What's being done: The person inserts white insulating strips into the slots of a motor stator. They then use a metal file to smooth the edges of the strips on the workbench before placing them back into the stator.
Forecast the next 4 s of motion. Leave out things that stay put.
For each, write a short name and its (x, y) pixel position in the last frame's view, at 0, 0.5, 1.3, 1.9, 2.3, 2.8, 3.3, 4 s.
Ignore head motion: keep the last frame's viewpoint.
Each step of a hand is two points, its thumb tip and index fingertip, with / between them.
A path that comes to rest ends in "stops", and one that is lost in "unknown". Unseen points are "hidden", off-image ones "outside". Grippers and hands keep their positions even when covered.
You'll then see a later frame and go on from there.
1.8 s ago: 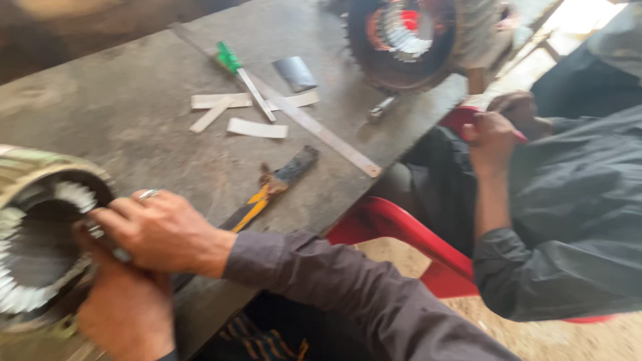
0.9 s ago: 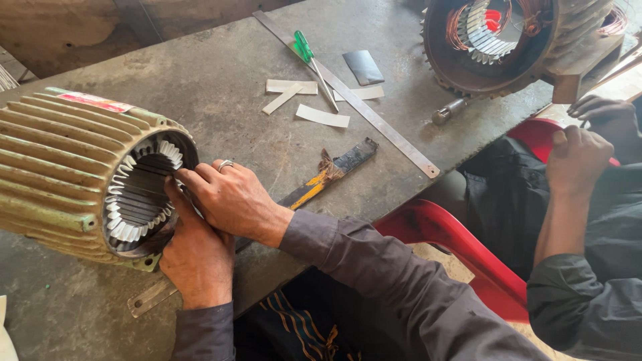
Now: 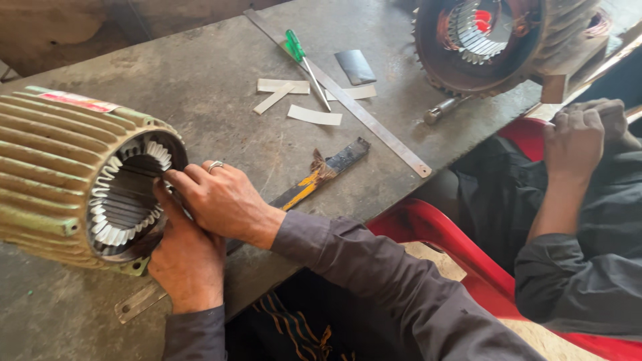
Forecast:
right hand: (184, 199)/(171, 171) (185, 198)/(172, 170) (188, 198)/(174, 170) (196, 195)/(179, 169) (196, 194)/(181, 167) (188, 194)/(174, 171) (184, 200)/(179, 184) (189, 203)/(182, 184)

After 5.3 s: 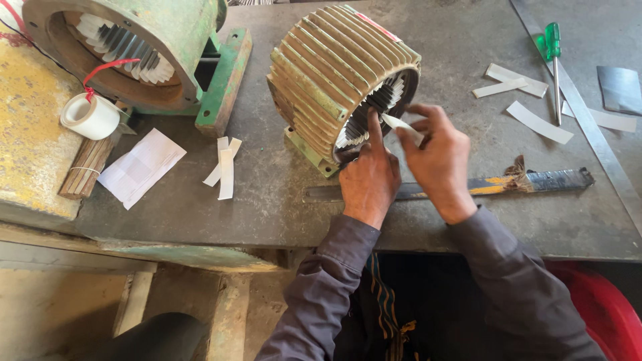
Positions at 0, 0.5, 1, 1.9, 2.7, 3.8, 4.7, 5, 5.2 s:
folded white insulating strip: (397, 123) (393, 120) (397, 122) (387, 124) (386, 123) (384, 116) stops
right hand: (400, 129)/(413, 109) (402, 122)/(403, 118) (394, 134)/(405, 114) (388, 132)/(392, 118) (389, 132)/(395, 117) (392, 128)/(392, 113) (417, 105)/(423, 89) (390, 123)/(393, 115) (389, 122)/(391, 118)

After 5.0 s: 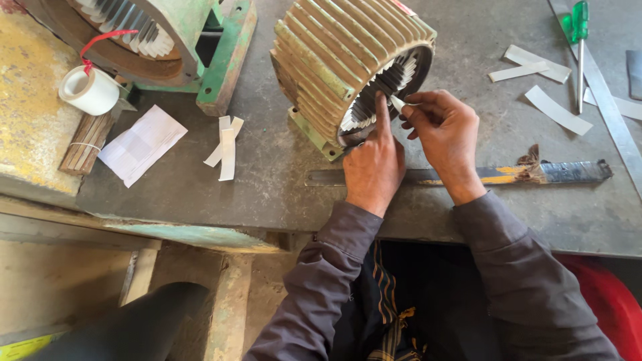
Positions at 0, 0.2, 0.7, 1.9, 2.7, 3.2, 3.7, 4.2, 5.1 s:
left hand: (393, 142)/(372, 91) (391, 143)/(372, 92) (390, 146)/(372, 92) (389, 145)/(372, 93) (391, 147)/(371, 94) (391, 145)/(368, 94) (388, 143)/(373, 93) (387, 141)/(357, 98) (384, 141)/(356, 97)
right hand: (405, 109)/(409, 100) (405, 107)/(407, 103) (403, 108)/(406, 102) (396, 103)/(399, 97) (397, 107)/(425, 65) (411, 94)/(433, 71) (395, 104)/(397, 98) (393, 98)/(399, 96) (404, 94)/(451, 69)

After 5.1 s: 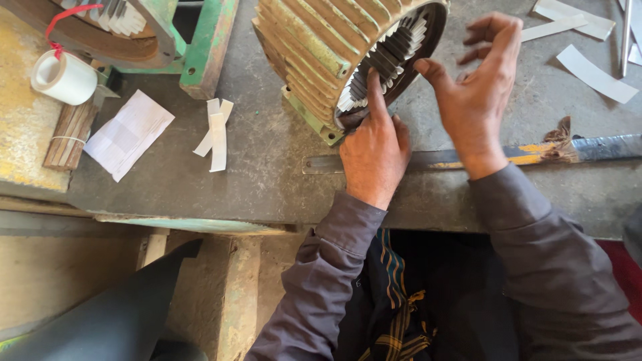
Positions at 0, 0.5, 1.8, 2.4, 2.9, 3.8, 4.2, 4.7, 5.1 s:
left hand: (396, 119)/(363, 70) (399, 123)/(366, 69) (401, 125)/(385, 72) (399, 126)/(395, 73) (400, 125)/(402, 73) (407, 121)/(396, 103) stops
right hand: (418, 64)/(476, 30) (406, 67)/(424, 46) (419, 85)/(426, 74) (415, 88)/(427, 79) (418, 83)/(433, 75) (400, 63)/(428, 15) (401, 62)/(425, 15) (415, 66)/(418, 67) (409, 62)/(414, 63)

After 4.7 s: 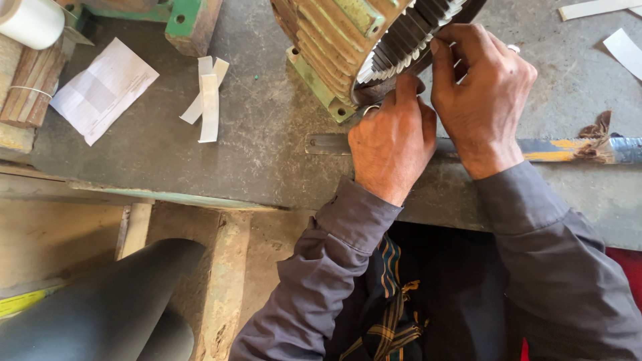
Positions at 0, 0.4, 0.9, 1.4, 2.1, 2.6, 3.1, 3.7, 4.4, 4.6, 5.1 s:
white insulating strip: (209, 108) (209, 108) (209, 108) (209, 108) (209, 108) (209, 108) (209, 108) (209, 108) (206, 112) (210, 109) (398, 220)
left hand: (421, 104)/(415, 85) (422, 103)/(415, 86) (421, 102)/(413, 83) (420, 105)/(413, 78) (415, 104)/(404, 78) (419, 105)/(403, 79) (418, 101)/(407, 78) (262, 202)/(253, 225) (206, 157)/(194, 149) (195, 150)/(186, 144) (364, 294)/(387, 281)
right hand: (442, 44)/(445, 46) (435, 39)/(441, 40) (430, 40)/(436, 29) (440, 43)/(437, 40) (436, 38)/(434, 33) (433, 33)/(444, 43) (442, 35)/(460, 25) (498, 20)/(516, 38) (519, 18)/(536, 29) (545, 19)/(543, 58) (439, 207)/(420, 192)

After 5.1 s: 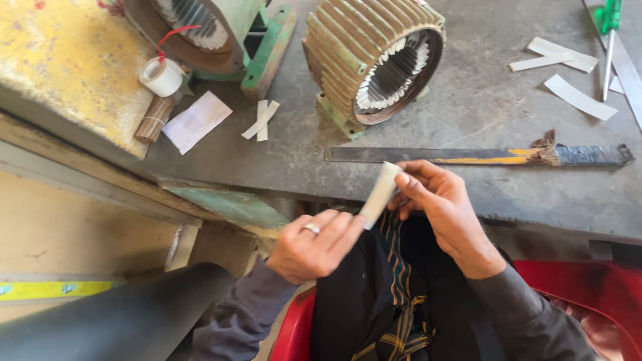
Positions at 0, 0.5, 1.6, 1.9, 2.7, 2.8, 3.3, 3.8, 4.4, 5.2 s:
white insulating strip: (379, 196) (382, 221) (384, 206) (379, 191) (347, 172) (348, 173) (331, 165) (330, 167) (331, 163) (328, 158)
yellow and black saw blade with taped handle: (480, 156) (480, 156) (480, 156) (480, 156) (488, 144) (492, 145) (483, 141) (490, 136) (483, 130) (481, 126)
left hand: (347, 232)/(360, 214) (388, 213)/(382, 190) (385, 199)/(382, 194) (373, 181)/(366, 176) (399, 213)/(372, 171) (398, 210)/(372, 168) (381, 209)/(354, 159) (368, 201)/(346, 170) (375, 201)/(349, 164) (360, 192)/(335, 162)
right hand: (400, 175)/(392, 171) (399, 208)/(402, 195) (395, 198)/(399, 190) (392, 184)/(391, 177) (372, 159)/(371, 142) (373, 159)/(371, 141) (359, 156)/(364, 140) (365, 154)/(361, 136) (355, 148)/(353, 132) (356, 145)/(353, 136)

